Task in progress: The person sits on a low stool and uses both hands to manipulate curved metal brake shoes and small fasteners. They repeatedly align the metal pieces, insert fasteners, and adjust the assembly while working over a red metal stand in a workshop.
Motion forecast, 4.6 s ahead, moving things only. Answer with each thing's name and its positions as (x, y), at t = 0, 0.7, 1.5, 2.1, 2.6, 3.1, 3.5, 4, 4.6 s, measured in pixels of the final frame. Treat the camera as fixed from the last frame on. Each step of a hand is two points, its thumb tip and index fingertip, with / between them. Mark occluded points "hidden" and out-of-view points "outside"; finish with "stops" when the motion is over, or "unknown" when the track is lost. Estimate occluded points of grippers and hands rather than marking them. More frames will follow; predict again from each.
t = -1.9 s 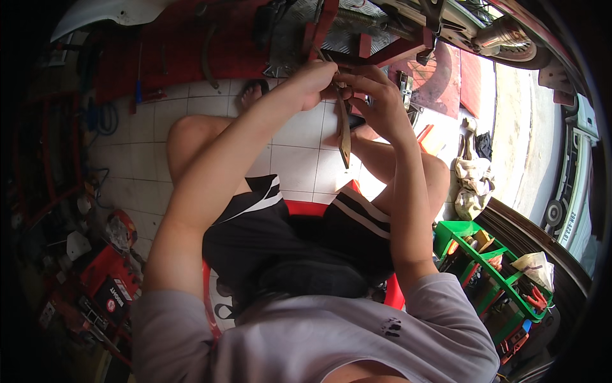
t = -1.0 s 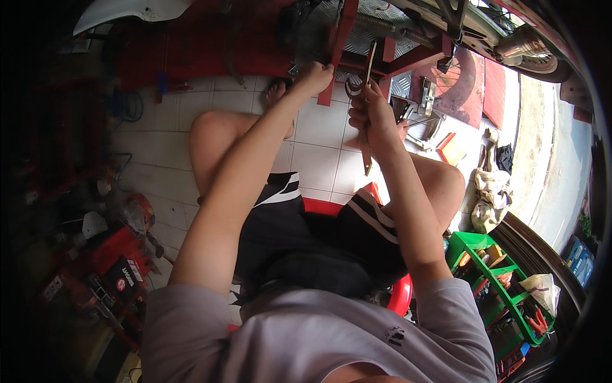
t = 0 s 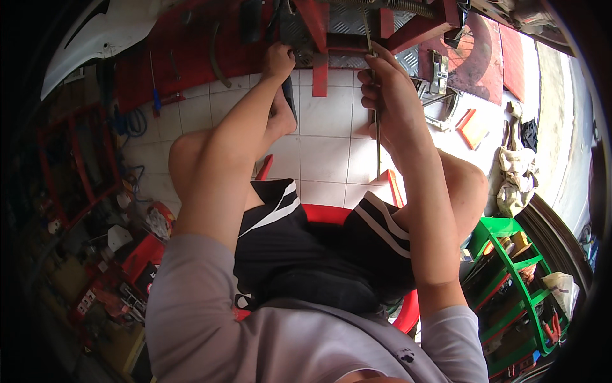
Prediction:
linked curved brass-colored metal strips (brake shoe assembly): (374, 91) (372, 94) (376, 86) (350, 138) (340, 141) (330, 143) (369, 87) (372, 79) (370, 82)
left hand: (292, 53)/(292, 48) (295, 56)/(290, 53) (337, 66)/(340, 62) (331, 54)/(335, 52) unknown
right hand: (371, 61)/(363, 47) (360, 69)/(360, 63) (353, 72)/(371, 57) (351, 58)/(363, 44) unknown

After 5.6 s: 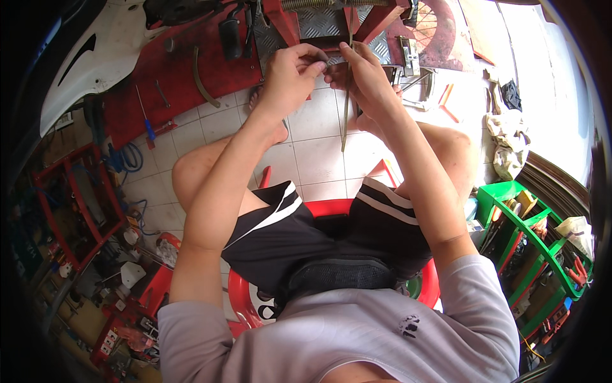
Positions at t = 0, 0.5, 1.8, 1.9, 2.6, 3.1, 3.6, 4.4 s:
linked curved brass-colored metal strips (brake shoe assembly): (348, 77) (351, 73) (342, 67) (338, 67) (334, 72) (341, 91) (336, 86) (325, 87)
small steel bolt: (327, 65) (294, 39) (285, 57) (282, 59) (290, 51) (296, 45) hidden hidden
left hand: (320, 63)/(323, 57) (290, 43)/(294, 39) (281, 54)/(280, 54) (284, 56)/(282, 56) (290, 44)/(289, 46) (293, 50)/(287, 48) (303, 50)/(284, 38) (304, 46)/(285, 38)
right hand: (340, 48)/(338, 47) (333, 65)/(335, 59) (338, 74)/(336, 61) (334, 76)/(334, 63) (331, 67)/(337, 76) (333, 74)/(332, 84) (332, 63)/(325, 51) (322, 64)/(312, 51)

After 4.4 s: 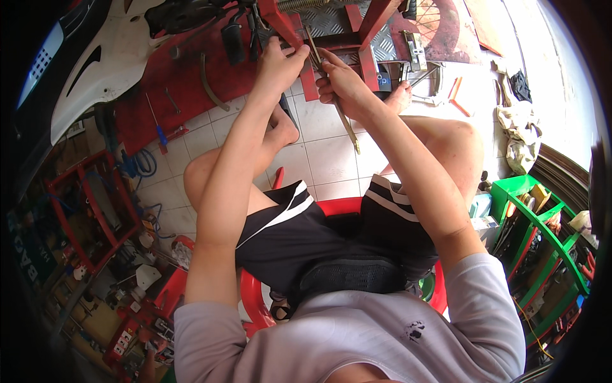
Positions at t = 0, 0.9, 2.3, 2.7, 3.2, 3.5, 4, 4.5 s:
linked curved brass-colored metal strips (brake shoe assembly): (330, 86) (323, 93) (310, 86) (311, 88) (315, 88) (313, 85) (316, 83) (323, 83)
left hand: (306, 46)/(288, 40) (308, 28)/(288, 35) (300, 29)/(275, 29) (299, 30)/(274, 29) (293, 30)/(279, 30) (269, 37)/(273, 32) (282, 39)/(280, 30) (289, 37)/(291, 34)
right hand: (325, 63)/(315, 51) (314, 67)/(308, 55) (303, 70)/(299, 78) (304, 71)/(299, 79) (307, 72)/(302, 79) (307, 72)/(300, 77) (302, 78)/(300, 79) (307, 83)/(314, 72)

